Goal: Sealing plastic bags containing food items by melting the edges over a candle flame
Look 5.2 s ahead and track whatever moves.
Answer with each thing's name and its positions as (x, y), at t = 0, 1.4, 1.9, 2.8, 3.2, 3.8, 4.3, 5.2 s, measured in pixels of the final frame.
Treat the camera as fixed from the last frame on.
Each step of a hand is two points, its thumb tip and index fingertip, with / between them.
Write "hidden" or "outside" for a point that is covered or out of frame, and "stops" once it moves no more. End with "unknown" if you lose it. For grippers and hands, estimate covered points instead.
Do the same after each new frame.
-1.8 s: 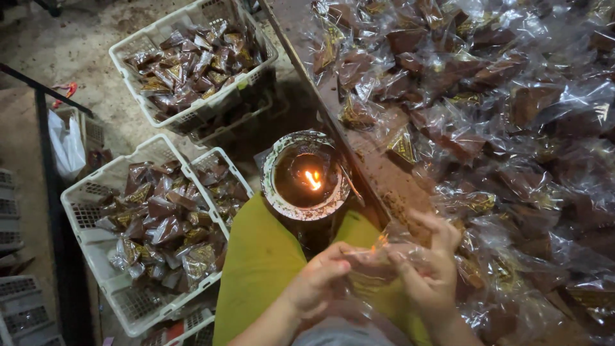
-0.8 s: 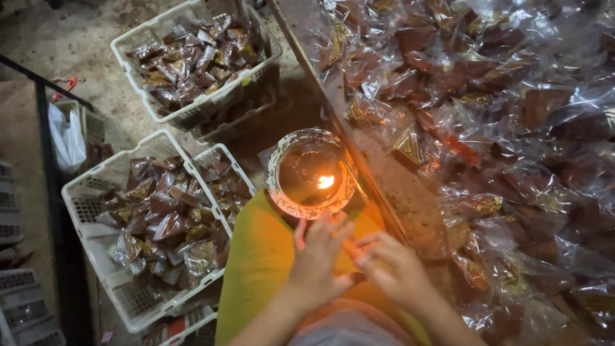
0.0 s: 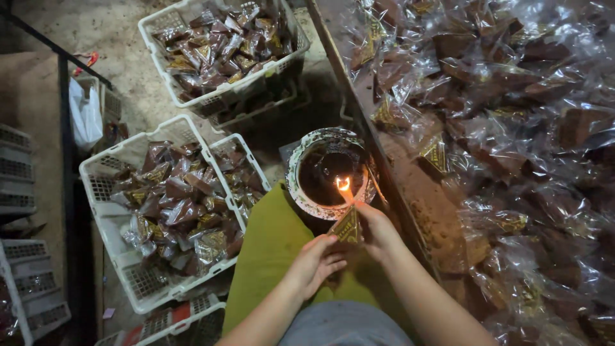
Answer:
triangular brown food packet in clear plastic: (347, 227) (229, 222) hidden hidden hidden hidden hidden hidden
triangular brown food packet in clear plastic: hidden hidden hidden (485, 226) (390, 282) (354, 266) (354, 276) (350, 258)
left hand: (334, 239)/(336, 239) (241, 219)/(236, 208) (250, 223)/(250, 212) (371, 267)/(371, 238) (371, 270)/(372, 264) (333, 240)/(336, 241) (346, 258)/(349, 265) (345, 264)/(347, 244)
right hand: (352, 203)/(350, 210) (454, 289)/(446, 266) unknown

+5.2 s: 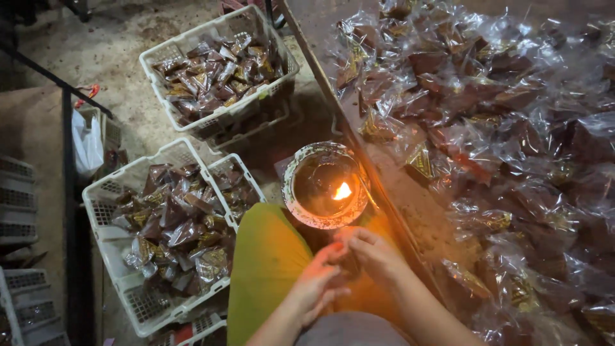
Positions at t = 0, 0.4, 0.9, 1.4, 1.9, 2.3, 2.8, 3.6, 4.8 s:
triangular brown food packet in clear plastic: (347, 258) (302, 241) (205, 221) stops
triangular brown food packet in clear plastic: (419, 161) (419, 161) (428, 171) (355, 259) (339, 238) (311, 234) (173, 253) hidden hidden
triangular brown food packet in clear plastic: (466, 156) (466, 156) (466, 156) (466, 156) (466, 156) (466, 156) (461, 152) (376, 263) (340, 230)
left hand: (343, 265)/(344, 247) (295, 256)/(293, 239) (270, 244)/(263, 233) (355, 265)/(347, 263) (334, 249)/(340, 253) (302, 231)/(302, 230) (234, 236)/(249, 247) (353, 256)/(351, 263) (350, 250)/(350, 248)
right hand: (348, 240)/(343, 244) (373, 214)/(373, 215) (438, 177)/(435, 178) (368, 257)/(373, 260) (341, 224)/(341, 229) (328, 232)/(334, 241) (446, 165)/(455, 164) (399, 224)/(405, 214) (339, 211)/(341, 221)

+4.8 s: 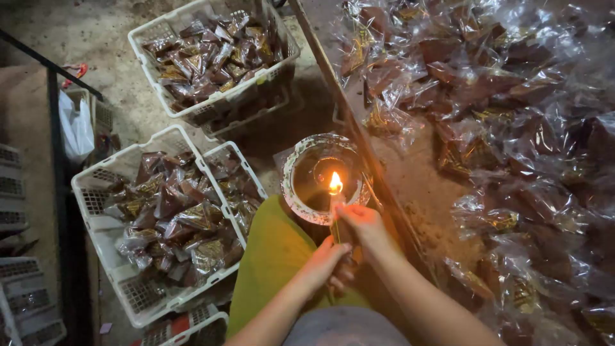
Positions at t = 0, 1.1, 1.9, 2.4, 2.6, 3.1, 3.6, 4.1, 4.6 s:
triangular brown food packet in clear plastic: (340, 229) (192, 226) (192, 226) (192, 226) (192, 226) (192, 226) (192, 226) (192, 226) hidden
triangular brown food packet in clear plastic: hidden (437, 182) (344, 266) (351, 256) (334, 250) (349, 242) (340, 254) hidden hidden
left hand: (349, 249)/(350, 247) (273, 244)/(280, 229) (325, 243)/(319, 248) (355, 257)/(361, 257) (330, 233)/(334, 239) (357, 269)/(337, 239) (329, 261)/(331, 243) (210, 261)/(204, 248) (171, 223)/(182, 210)
right hand: (339, 209)/(341, 220) (430, 195)/(442, 172) (364, 267)/(363, 277) (363, 258)/(374, 237) (347, 255)/(347, 236) (351, 226)/(350, 216) (348, 245)/(366, 243) (399, 223)/(406, 220) (394, 225)/(407, 222)

